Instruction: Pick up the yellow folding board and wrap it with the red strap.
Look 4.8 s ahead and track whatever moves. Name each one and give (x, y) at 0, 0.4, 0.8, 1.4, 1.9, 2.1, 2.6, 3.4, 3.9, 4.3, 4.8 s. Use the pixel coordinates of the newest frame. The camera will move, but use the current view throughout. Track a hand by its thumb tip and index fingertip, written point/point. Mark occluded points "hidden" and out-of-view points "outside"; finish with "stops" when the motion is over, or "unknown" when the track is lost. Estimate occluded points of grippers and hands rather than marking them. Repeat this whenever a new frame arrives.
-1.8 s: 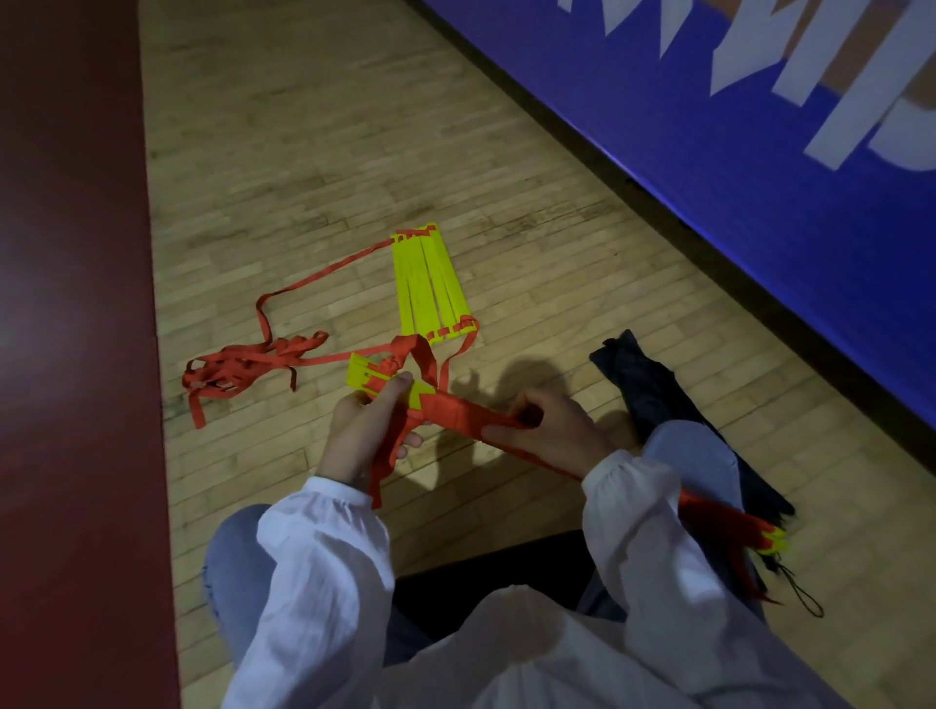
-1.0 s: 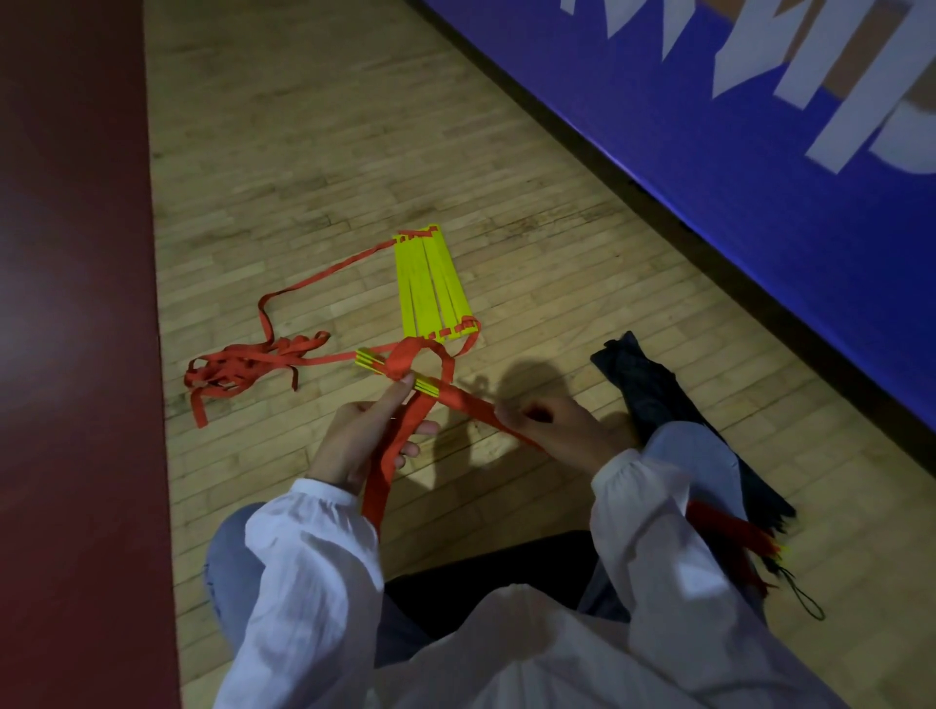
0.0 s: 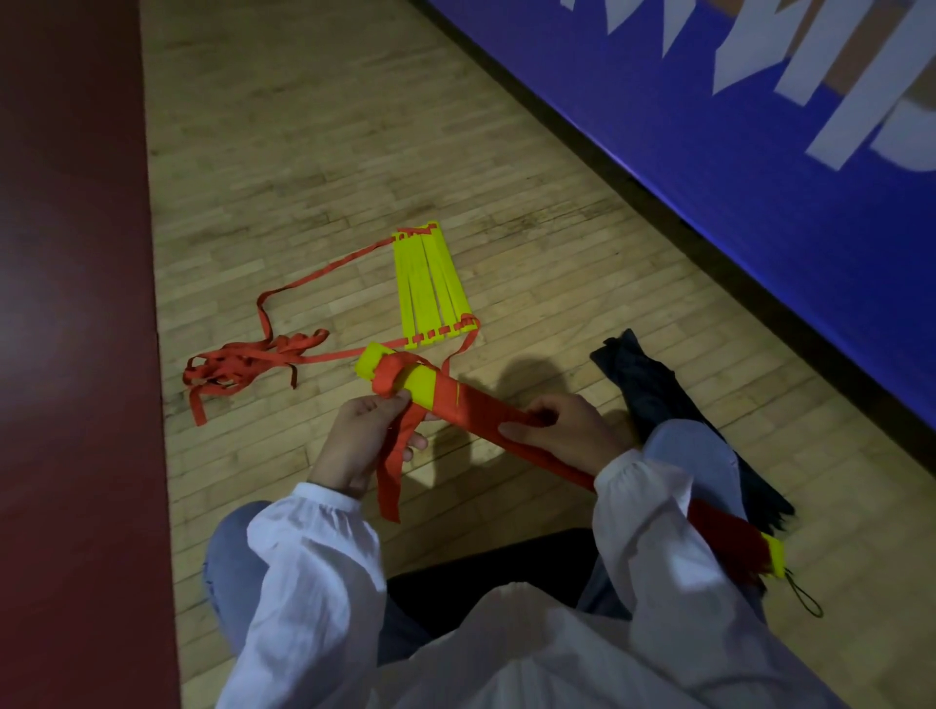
yellow folding board with red strap: (544, 453) (546, 457) (530, 439) (549, 470) (529, 439) (526, 433) (531, 448) (527, 431) (533, 456) (523, 449) (523, 435)
left hand: (408, 392)/(429, 413) (398, 376)/(441, 416) (420, 379)/(434, 412) (413, 392)/(430, 420) (429, 394)/(434, 419) (426, 396)/(434, 424) (426, 396)/(428, 421) (447, 383)/(446, 419) (443, 386)/(446, 418) (444, 389)/(448, 419) (438, 393)/(443, 422)
right hand: (494, 426)/(516, 427) (493, 440)/(530, 427) (490, 455)/(523, 435) (496, 428)/(503, 456) (484, 426)/(500, 424) (474, 435)/(493, 420) (497, 406)/(509, 427) (483, 429)/(515, 423) (481, 409)/(499, 424) (482, 408)/(493, 436) (470, 431)/(493, 414)

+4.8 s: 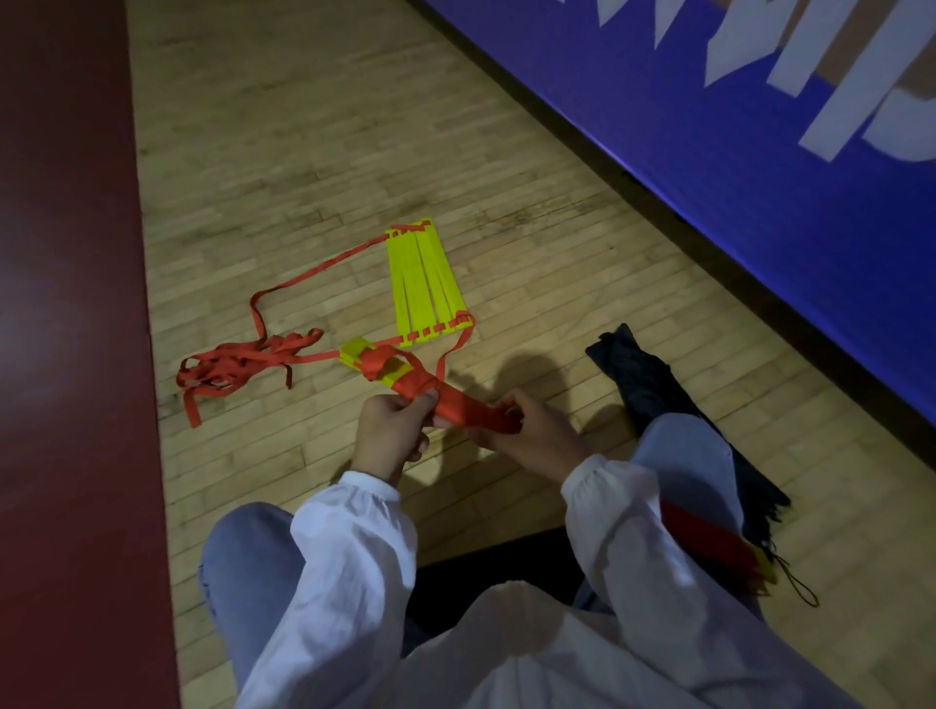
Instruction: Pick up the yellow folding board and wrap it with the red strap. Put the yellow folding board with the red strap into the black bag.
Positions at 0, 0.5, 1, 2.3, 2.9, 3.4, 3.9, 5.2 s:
yellow folding board with red strap: (518, 433) (532, 455) (535, 455) (566, 436) (775, 480) (743, 562) (768, 534) (762, 491)
black drawstring bag: (645, 402) (645, 402) (645, 402) (645, 402) (645, 402) (673, 431) (659, 424) (640, 395)
left hand: (431, 391)/(437, 420) (434, 399)/(434, 414) (428, 405)/(434, 421) (521, 337)/(502, 372) (749, 427)/(757, 433) (722, 472)/(722, 474) (722, 485)/(712, 485) (674, 424)/(669, 409)
right hand: (464, 430)/(487, 412) (488, 420)/(500, 423) (488, 425)/(514, 420) (529, 347)/(532, 392) (771, 422)/(752, 472) (754, 520)/(743, 547) (763, 464)/(738, 476) (729, 436)/(735, 463)

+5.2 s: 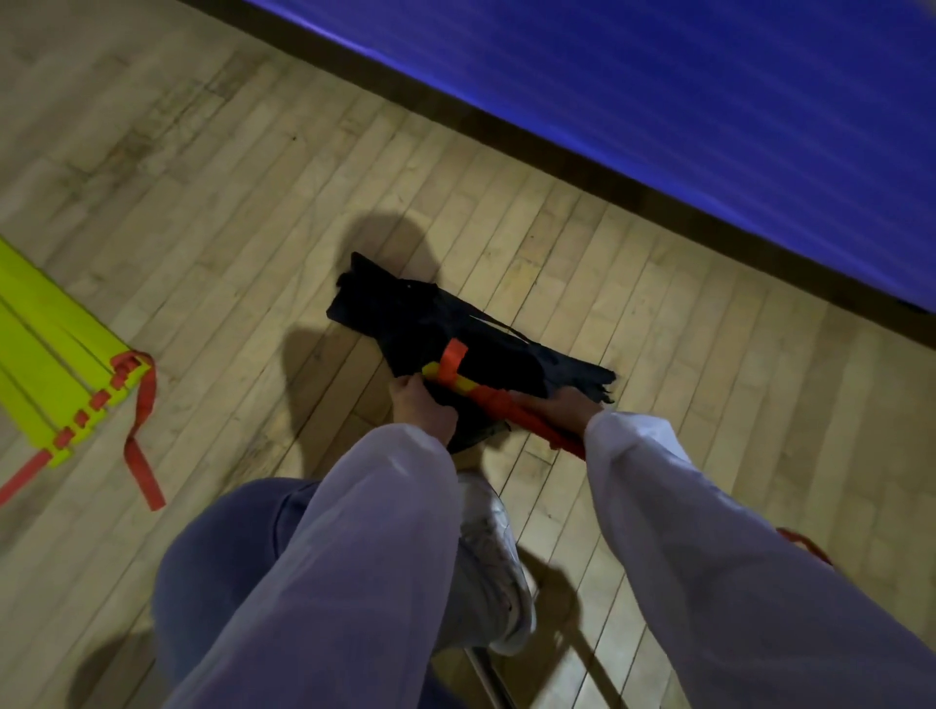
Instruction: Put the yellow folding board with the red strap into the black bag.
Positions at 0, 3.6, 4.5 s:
yellow folding board with red strap: (573, 444) (538, 453) hidden
black drawstring bag: (409, 351) (394, 398) hidden
left hand: (440, 415)/(429, 388) (487, 469)/(468, 423) outside
right hand: (511, 390)/(533, 417) (545, 445)/(544, 451) outside

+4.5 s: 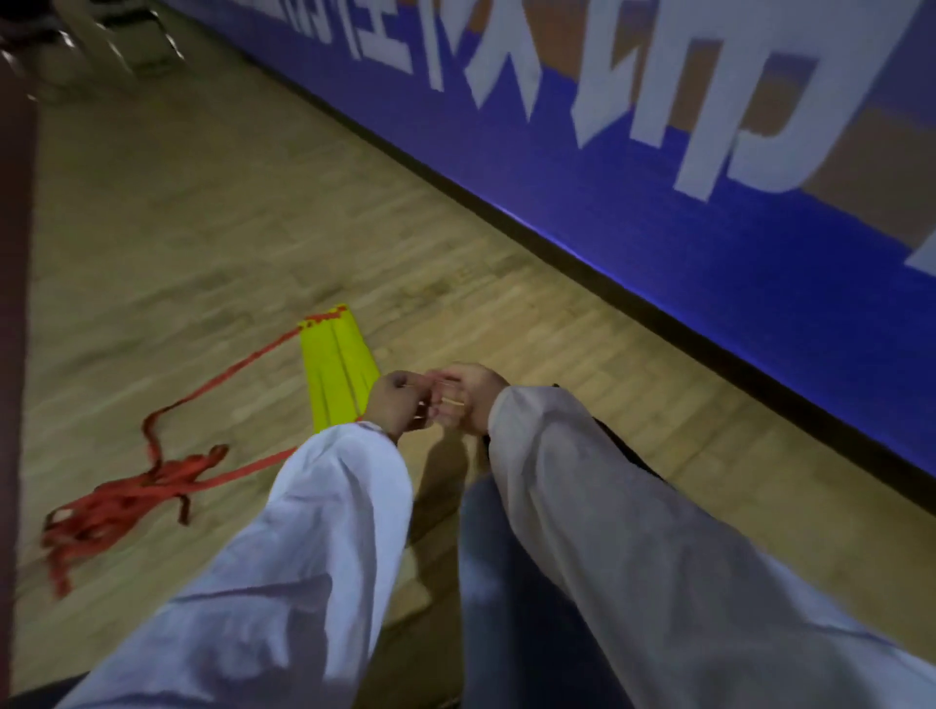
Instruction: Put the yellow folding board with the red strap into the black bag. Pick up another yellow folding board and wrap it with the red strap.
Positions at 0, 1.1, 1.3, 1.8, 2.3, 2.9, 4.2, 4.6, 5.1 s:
yellow folding board with red strap: (339, 368) (331, 367) (338, 369) (336, 378) (340, 411) (288, 392) (242, 435) (253, 448) (260, 448)
left hand: (425, 395)/(431, 392) (340, 416)/(344, 410) (343, 418)/(343, 414) (353, 428)/(347, 425) (334, 460)/(341, 453) (277, 450)/(265, 439) (209, 470)/(241, 458) (234, 512)/(253, 482) (242, 513)/(258, 483)
right hand: (445, 381)/(439, 389) (361, 396)/(364, 401) (373, 397)/(375, 401) (362, 418)/(379, 412) (351, 426)/(370, 448) (300, 403)/(325, 424) (275, 487)/(266, 500) (305, 494)/(309, 493) (204, 559)/(257, 524)

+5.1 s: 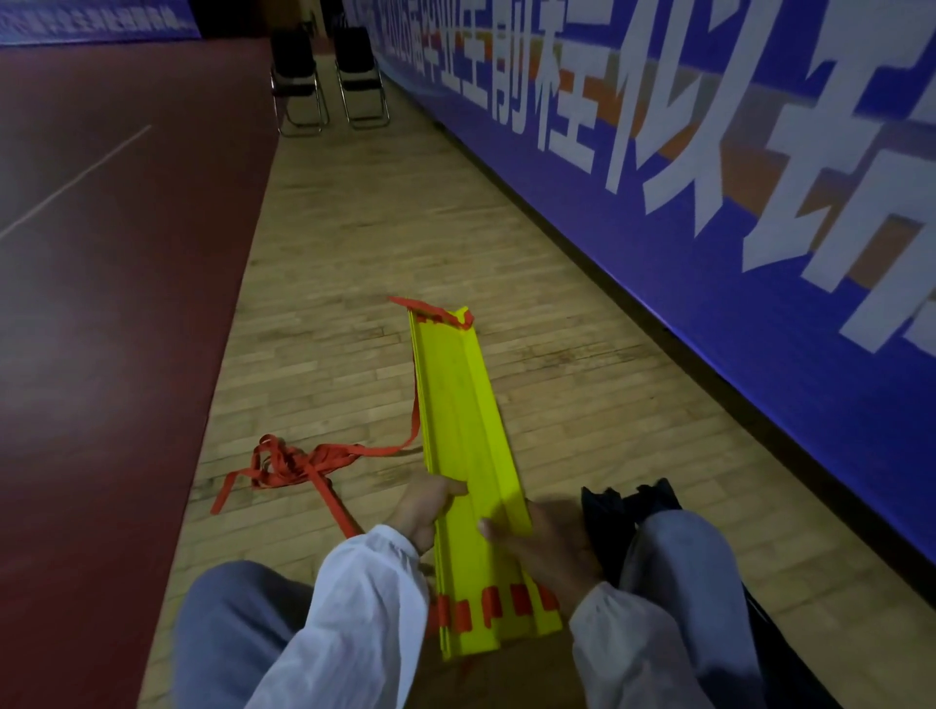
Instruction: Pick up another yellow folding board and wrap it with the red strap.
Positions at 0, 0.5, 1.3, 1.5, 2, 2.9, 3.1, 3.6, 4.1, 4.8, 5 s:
yellow folding board with red strap: (465, 453) (459, 459) (463, 477) (466, 484) (473, 465) (507, 482) (500, 478) (500, 460) (513, 469) (522, 490) (507, 481)
left hand: (467, 498)/(473, 480) (483, 499)/(487, 482) (449, 442)/(465, 484) (450, 449)/(461, 485) (456, 453)/(480, 492) (467, 517)/(479, 542) (481, 516)/(476, 527) (487, 462)/(498, 457) (520, 504)/(494, 528) (504, 498)/(496, 499) (489, 463)/(479, 469)
right hand: (469, 520)/(478, 510) (475, 509)/(479, 503) (457, 556)/(458, 523) (469, 559)/(457, 528) (468, 508)/(464, 512) (505, 545)/(495, 523) (514, 541)/(504, 525) (472, 501)/(478, 484) (503, 501)/(500, 500) (500, 527)/(507, 525) (491, 531)/(494, 517)

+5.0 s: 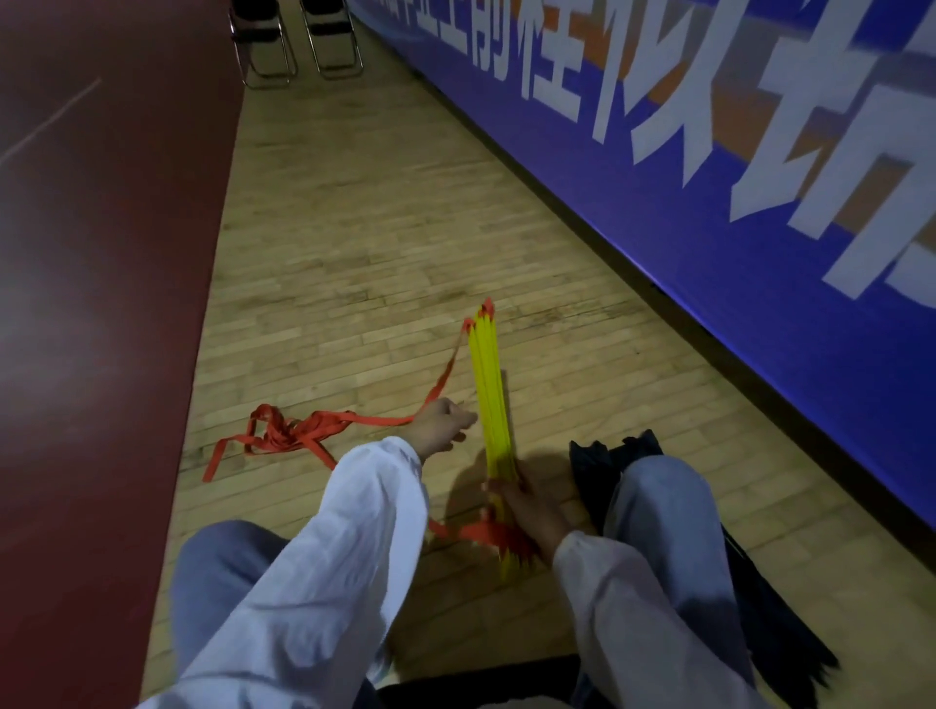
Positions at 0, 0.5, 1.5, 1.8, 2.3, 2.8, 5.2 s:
yellow folding board with red strap: (496, 433) (459, 414) (480, 399) (487, 401) (497, 400) (469, 369) (548, 369)
left hand: (477, 416)/(467, 421) (427, 336)/(430, 349) (416, 274)/(411, 296) (433, 225)/(439, 276) (472, 409)/(472, 408) (489, 367)/(480, 397) (527, 445)/(543, 487)
right hand: (481, 481)/(483, 468) (486, 513)/(488, 466) (475, 373)/(474, 422) (481, 385)/(479, 431) (493, 329)/(478, 377) (486, 290)/(472, 311) (528, 375)/(561, 321)

